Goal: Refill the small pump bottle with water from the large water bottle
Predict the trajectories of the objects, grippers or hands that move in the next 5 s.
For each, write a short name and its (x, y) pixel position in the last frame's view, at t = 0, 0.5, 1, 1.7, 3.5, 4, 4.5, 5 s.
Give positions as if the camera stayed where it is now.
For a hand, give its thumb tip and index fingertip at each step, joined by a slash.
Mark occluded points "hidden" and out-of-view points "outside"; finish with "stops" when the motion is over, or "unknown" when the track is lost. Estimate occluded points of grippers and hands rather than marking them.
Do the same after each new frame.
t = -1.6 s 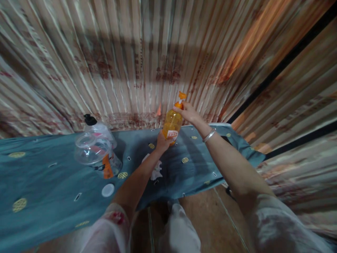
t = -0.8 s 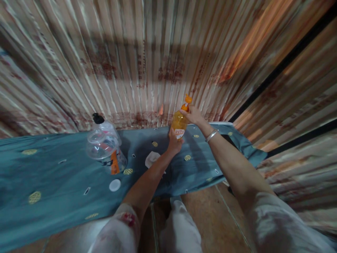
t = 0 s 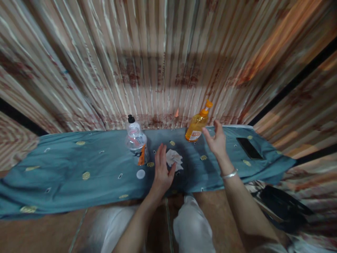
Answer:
small clear bottle with pink label: (134, 129) (134, 129) (140, 130) (164, 172) (157, 164) (161, 161) (158, 164) (159, 161)
black pump cap: (131, 119) (131, 119) (137, 117) (163, 162) (157, 144) (160, 147) (154, 152) (159, 150)
left hand: (174, 162)/(166, 146) (157, 176)/(154, 161) (155, 177)/(153, 163) (170, 188)/(157, 163) unknown
right hand: (201, 128)/(211, 120) (142, 127)/(146, 114) (133, 121)/(138, 120) (161, 164)/(164, 161) (156, 146)/(157, 144) (156, 149)/(159, 147) (150, 155)/(156, 149) (154, 153)/(158, 149)

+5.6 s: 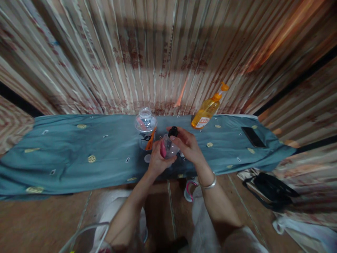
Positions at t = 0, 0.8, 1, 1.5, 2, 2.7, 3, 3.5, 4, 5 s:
small clear bottle with pink label: (168, 146) (168, 146) (168, 146) (167, 147) (167, 148) (157, 153) (147, 156) (150, 156) (151, 157) (171, 133)
black pump cap: (173, 131) (177, 131) (177, 131) (175, 132) (175, 133) (171, 139) (161, 146) hidden hidden hidden
left hand: (175, 156)/(164, 139) (169, 157)/(164, 138) (173, 156)/(163, 140) (171, 156)/(164, 143) (171, 156)/(165, 143) (162, 160)/(155, 149) (151, 158)/(144, 151) (154, 159)/(147, 150) (155, 158)/(147, 150) (142, 145)/(136, 139)
right hand: (168, 137)/(166, 131) (170, 136)/(172, 128) (169, 137)/(171, 132) (169, 140)/(168, 129) (169, 140)/(170, 129) (167, 143)/(166, 137) (159, 150)/(158, 145) (160, 145)/(161, 134) (158, 140)/(161, 128) (169, 153)/(167, 142)

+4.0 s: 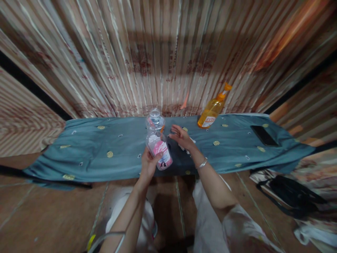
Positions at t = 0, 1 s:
small clear bottle with pink label: (160, 151) (177, 130)
left hand: (163, 152)/(156, 146) (152, 140)/(147, 136)
right hand: (166, 137)/(169, 127) (176, 147)/(174, 138)

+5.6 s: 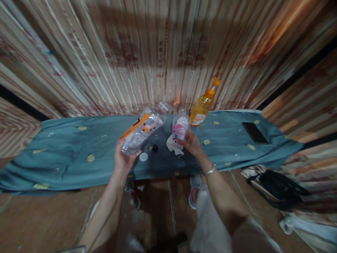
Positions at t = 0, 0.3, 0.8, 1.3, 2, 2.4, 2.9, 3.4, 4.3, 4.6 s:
small clear bottle with pink label: (180, 127) (179, 128) (176, 128) (171, 129) stops
large water bottle with orange label: (142, 130) (143, 132) (137, 132) (128, 135) (120, 134) (120, 133) (118, 133) (120, 133) stops
left hand: (125, 138)/(129, 135) (124, 137)/(129, 135) (117, 136)/(120, 135) (102, 138)/(109, 136) (91, 141)/(97, 134) (93, 142)/(95, 131) (91, 141)/(93, 129) (92, 141)/(92, 126) (96, 135)/(97, 124) (94, 137)/(98, 127)
right hand: (174, 140)/(180, 133) (174, 141)/(180, 137) (174, 141)/(179, 135) (171, 143)/(174, 134) stops

